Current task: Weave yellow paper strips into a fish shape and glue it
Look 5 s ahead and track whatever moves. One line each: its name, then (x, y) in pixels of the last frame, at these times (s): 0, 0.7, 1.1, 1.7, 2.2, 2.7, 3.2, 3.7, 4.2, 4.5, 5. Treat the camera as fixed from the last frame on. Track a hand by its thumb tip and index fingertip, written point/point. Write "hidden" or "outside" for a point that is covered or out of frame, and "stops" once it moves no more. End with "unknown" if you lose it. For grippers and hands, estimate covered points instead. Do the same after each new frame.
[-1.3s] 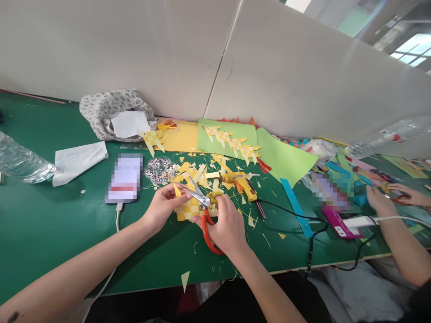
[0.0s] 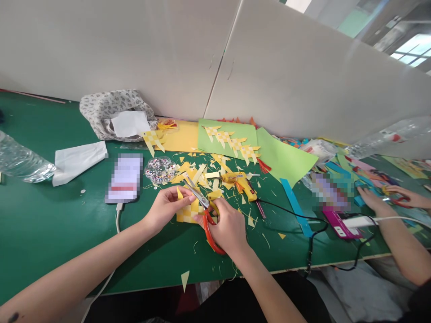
red and yellow handled scissors: (208, 209) (233, 198) (215, 207) (207, 209) (205, 209) (205, 209) (232, 199) (236, 197) (235, 197) (238, 202) (206, 206)
woven yellow paper fish: (189, 208) (192, 202) (190, 201) (195, 201) (196, 201) (196, 200) (206, 196) (204, 199) (199, 212) (199, 202) (195, 202)
left hand: (194, 196)/(191, 197) (188, 190)/(191, 184) (186, 185)/(183, 187) (187, 189)/(184, 189) (189, 193)/(186, 193) (189, 193)/(187, 193) (187, 199)/(193, 202) (192, 203)/(194, 202) (195, 202)/(193, 204) (193, 195)/(189, 193) (190, 191)/(188, 193)
right hand: (200, 213)/(212, 214) (220, 194)/(225, 209) (204, 208)/(216, 213) (200, 213)/(212, 208) (195, 214)/(211, 209) (196, 213)/(211, 211) (216, 195)/(216, 202) (212, 203)/(223, 201) (213, 201)/(223, 201) (216, 200)/(228, 197) (198, 211)/(211, 203)

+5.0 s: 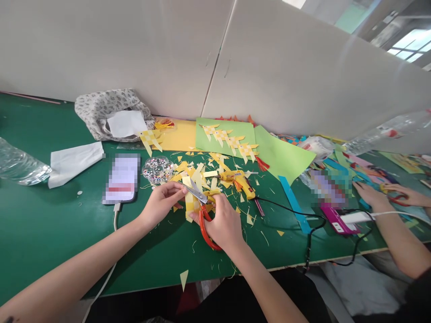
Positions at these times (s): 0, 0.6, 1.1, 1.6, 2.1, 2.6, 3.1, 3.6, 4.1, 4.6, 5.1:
red and yellow handled scissors: (205, 205) (205, 207) (204, 208) (208, 207) (205, 206) (205, 207) (205, 207) (214, 204) (208, 204) (203, 207) (203, 207)
woven yellow paper fish: (193, 201) (193, 204) (194, 203) (195, 203) (193, 205) (192, 207) (191, 208) (187, 200) (182, 198) (183, 203) (183, 203)
right hand: (196, 210)/(210, 202) (195, 214)/(208, 207) (195, 213)/(212, 215) (200, 210)/(213, 212) (197, 213)/(210, 205) (196, 214)/(212, 212) (196, 213)/(213, 215) (204, 207)/(216, 207) (200, 208)/(214, 206) (195, 212)/(210, 208) (194, 212)/(211, 213)

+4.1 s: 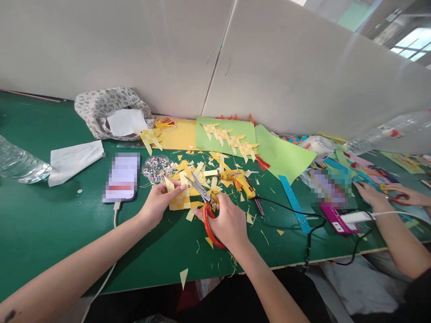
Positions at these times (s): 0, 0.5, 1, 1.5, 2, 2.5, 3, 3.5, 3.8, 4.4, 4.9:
red and yellow handled scissors: (208, 203) (204, 205) (204, 205) (204, 206) (204, 206) (203, 206) (222, 196) (218, 197) (221, 192) (224, 217) (224, 217)
woven yellow paper fish: (182, 196) (183, 202) (183, 202) (183, 205) (184, 206) (186, 209) (187, 203) (187, 203) (182, 187) (189, 199) (204, 209)
left hand: (185, 187)/(183, 185) (188, 189)/(186, 191) (188, 190)/(187, 192) (189, 190)/(184, 190) (191, 195)/(187, 194) (194, 197)/(188, 198) (191, 194)/(186, 188) (192, 204)/(188, 190) (181, 190)/(181, 173) (187, 199)/(189, 181) (185, 222)/(213, 224)
right hand: (200, 207)/(214, 205) (195, 211)/(210, 207) (194, 211)/(211, 212) (194, 211)/(212, 216) (196, 211)/(212, 214) (196, 212)/(212, 215) (211, 199)/(223, 207) (210, 201)/(221, 208) (219, 201)/(227, 200) (215, 199)/(216, 199) (206, 202)/(207, 202)

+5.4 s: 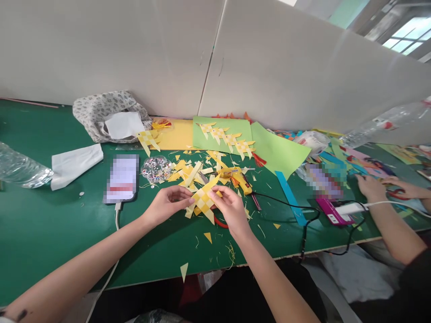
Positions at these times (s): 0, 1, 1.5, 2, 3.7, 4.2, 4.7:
woven yellow paper fish: (203, 199) (201, 201) (208, 199) (208, 196) (215, 185) stops
left hand: (193, 199)/(192, 197) (192, 200)/(192, 198) (148, 167)/(149, 171) (150, 161)/(151, 166) (145, 164)/(144, 168) (153, 159)/(153, 163) (160, 161)/(163, 165)
right hand: (210, 193)/(211, 190) (206, 199)/(213, 186) (212, 197)/(218, 184) (212, 195)/(219, 184) (220, 188)/(228, 180) stops

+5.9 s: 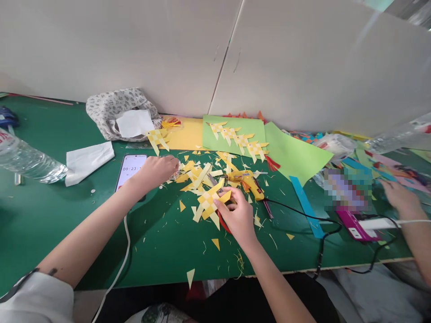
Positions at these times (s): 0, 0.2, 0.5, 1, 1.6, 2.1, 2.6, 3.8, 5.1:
left hand: (173, 165)/(173, 167) (176, 170)/(177, 172) (204, 208)/(200, 209) (202, 209)/(193, 203) (200, 206)/(192, 200) (200, 210)/(191, 203) (200, 211)/(191, 204) (201, 212)/(181, 206) (201, 212)/(181, 209)
right hand: (216, 199)/(223, 190) (219, 197)/(230, 186) (204, 210)/(201, 203) (205, 212)/(199, 210) (206, 209)/(200, 209) (202, 212)/(200, 214) stops

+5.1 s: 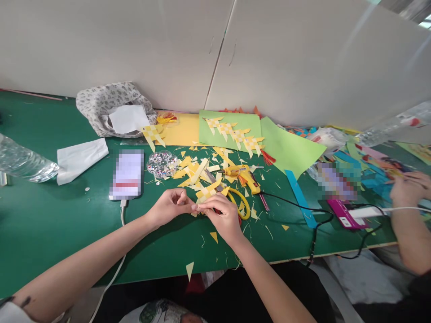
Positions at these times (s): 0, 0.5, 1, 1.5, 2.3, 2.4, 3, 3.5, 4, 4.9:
woven yellow paper fish: (207, 192) (207, 192) (207, 192) (207, 192) (207, 192) (207, 192) (210, 200) (212, 199) stops
small googly eye: (197, 205) (198, 206) (200, 205) (198, 203) (216, 190) (218, 189) (209, 197) (209, 197) hidden hidden
left hand: (199, 206)/(178, 204) (199, 206)/(181, 204) (199, 205)/(182, 202) (197, 204)/(182, 200) (186, 196)/(179, 195) (182, 195)/(184, 194) (198, 195)/(195, 194) (201, 197)/(198, 197) (205, 197)/(202, 192) (205, 201)/(203, 198)
right hand: (199, 207)/(198, 210) (199, 207)/(198, 209) (203, 205)/(199, 207) (204, 204)/(198, 204) (217, 196)/(215, 194) (221, 193)/(219, 191) (211, 200)/(208, 199) (212, 199)/(209, 199) (214, 199)/(207, 197) (212, 202)/(205, 200)

